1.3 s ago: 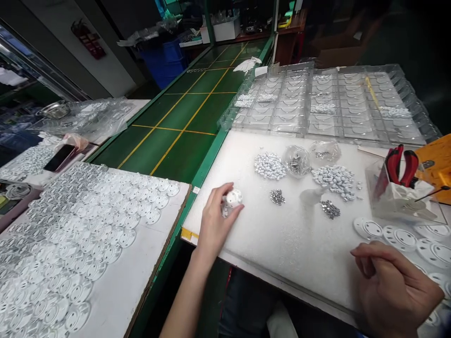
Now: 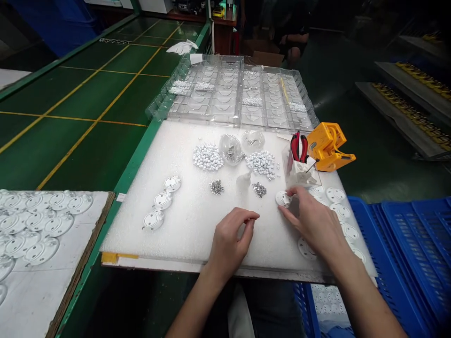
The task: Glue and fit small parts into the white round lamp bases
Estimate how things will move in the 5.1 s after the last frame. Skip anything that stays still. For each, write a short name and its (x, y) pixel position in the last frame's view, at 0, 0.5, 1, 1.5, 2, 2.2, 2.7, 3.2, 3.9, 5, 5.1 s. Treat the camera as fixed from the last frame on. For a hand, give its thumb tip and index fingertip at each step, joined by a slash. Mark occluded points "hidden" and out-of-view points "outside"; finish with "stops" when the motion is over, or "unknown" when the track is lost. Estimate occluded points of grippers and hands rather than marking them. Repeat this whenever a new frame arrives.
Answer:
white round lamp base: (284, 198) (251, 223) (243, 218) (245, 218) (246, 220) (246, 219) (250, 224) (251, 229) (253, 227) (247, 243) (247, 239)
small white plastic part: hidden hidden (252, 179) (266, 200) (281, 225) (282, 226) (260, 222) (258, 224) (259, 222) hidden hidden
left hand: (251, 219)/(260, 220) (257, 222)/(260, 217) (243, 217)/(248, 203) (244, 218)/(247, 216) (246, 219)/(249, 217) (246, 219)/(249, 217) (251, 224)/(255, 224) (253, 225)/(258, 226) (255, 225)/(258, 224) (240, 249)/(244, 232) (243, 243)/(245, 231)
right hand: (282, 206)/(288, 197) (264, 218)/(267, 216) (258, 183)/(256, 186) (264, 202)/(264, 206) (282, 225)/(282, 228) (285, 226)/(285, 229) (258, 228)/(259, 230) (257, 229)/(259, 233) (259, 230)/(263, 230) (240, 189)/(245, 182) (241, 185)/(251, 191)

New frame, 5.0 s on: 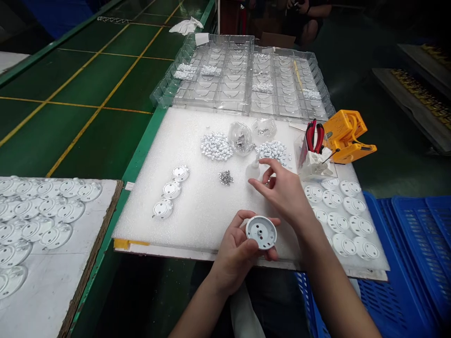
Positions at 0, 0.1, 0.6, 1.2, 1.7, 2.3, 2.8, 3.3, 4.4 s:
white round lamp base: (261, 233) (260, 229) (261, 219) stops
translucent glue bottle: (254, 173) (255, 173) (318, 184) (314, 210) (313, 212) (311, 211) (311, 212) (310, 212) (294, 179)
left hand: (257, 239)/(257, 222) (259, 234)/(258, 221) (262, 217)/(259, 216) stops
right hand: (250, 179)/(256, 172) (251, 175)/(262, 181) (332, 182)/(316, 183) (318, 192)/(315, 221) (314, 197)/(311, 223) (313, 196)/(307, 221) (312, 197)/(307, 221) (311, 197)/(306, 222) (303, 169)/(291, 170)

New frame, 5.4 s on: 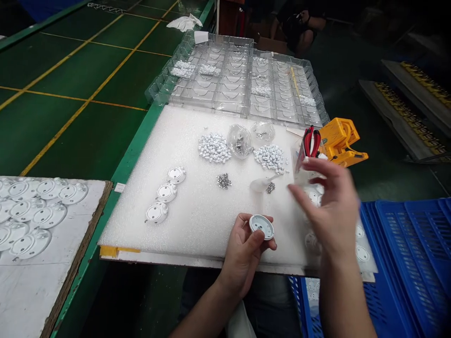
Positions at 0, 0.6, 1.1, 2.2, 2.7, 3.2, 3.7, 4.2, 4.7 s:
white round lamp base: (261, 227) (263, 228) (261, 228) (263, 227) (258, 226) (260, 216) (254, 217) stops
translucent glue bottle: (258, 191) (258, 191) (258, 191) (258, 191) (258, 191) (299, 184) (310, 185) (309, 202) (307, 202)
thin metal pick tool: hidden (335, 167) (339, 204) (386, 179) (325, 165) stops
left hand: (264, 226)/(259, 224) (266, 227)/(258, 224) (266, 227)/(259, 224) (264, 226)/(260, 223) (255, 222)/(260, 222) (264, 215)/(267, 206) (258, 213)/(258, 212) stops
right hand: (287, 182)/(303, 162) (327, 162)/(331, 170) (379, 198)/(359, 204) (415, 174)/(405, 182) (283, 183)/(290, 174) (290, 188)/(293, 182) (328, 180)/(302, 186) (314, 186)/(309, 215) (308, 186)/(309, 216)

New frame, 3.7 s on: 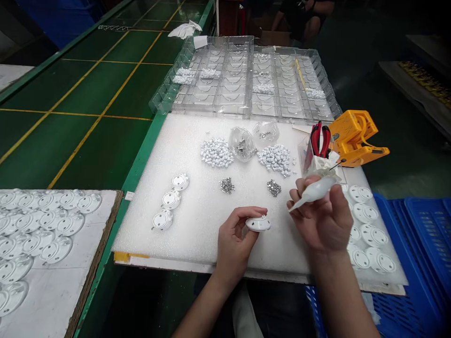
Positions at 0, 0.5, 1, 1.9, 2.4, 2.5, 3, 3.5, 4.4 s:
white round lamp base: (258, 223) (256, 225) (256, 225) (257, 225) (257, 225) (257, 225) (256, 225) (255, 227) (243, 233)
translucent glue bottle: (316, 192) (317, 209) (315, 209) (312, 210) (312, 210) (314, 209) (311, 210) (309, 191) (255, 177)
left hand: (263, 219)/(262, 218) (260, 220)/(264, 219) (260, 220)/(264, 220) (259, 222)/(264, 221) (259, 223)/(264, 221) (260, 223)/(264, 221) (259, 222)/(264, 221) (259, 223)/(262, 222) (247, 229)/(248, 229)
right hand: (337, 185)/(309, 190) (322, 192)/(319, 221) (314, 191)/(318, 222) (311, 193)/(314, 223) (310, 193)/(315, 222) (315, 190)/(318, 221) (309, 193)/(314, 223) (327, 181)/(303, 205) (241, 195)/(241, 198)

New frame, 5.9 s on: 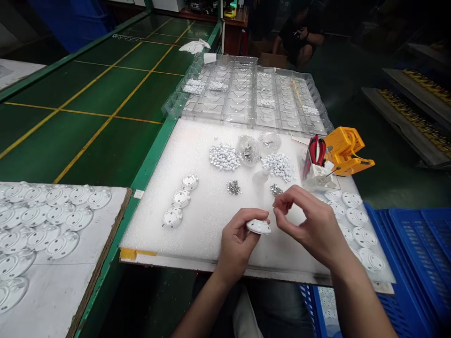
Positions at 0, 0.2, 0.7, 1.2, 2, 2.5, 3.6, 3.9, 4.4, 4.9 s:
white round lamp base: (259, 226) (265, 228) (269, 230) (269, 230) (266, 228) (266, 230) (266, 230) (267, 229) (267, 229) (274, 233)
thin metal pick tool: (331, 172) (331, 172) (331, 172) (331, 172) (342, 172) (351, 196) (364, 189) (352, 183) (334, 174) (334, 174)
left hand: (265, 225)/(269, 220) (272, 228)/(280, 220) (275, 231)/(282, 219) (275, 230)/(282, 218) (272, 228)/(280, 216) (271, 229)/(279, 216) (271, 229)/(280, 218) (271, 229)/(282, 217) (272, 228)/(280, 215) (266, 235)/(286, 216)
right hand: (275, 207)/(275, 211) (280, 215)/(278, 218) (284, 214)/(279, 218) (281, 210)/(277, 215) (336, 166)/(342, 177) (393, 186)/(361, 201) (387, 180)/(381, 194) unknown

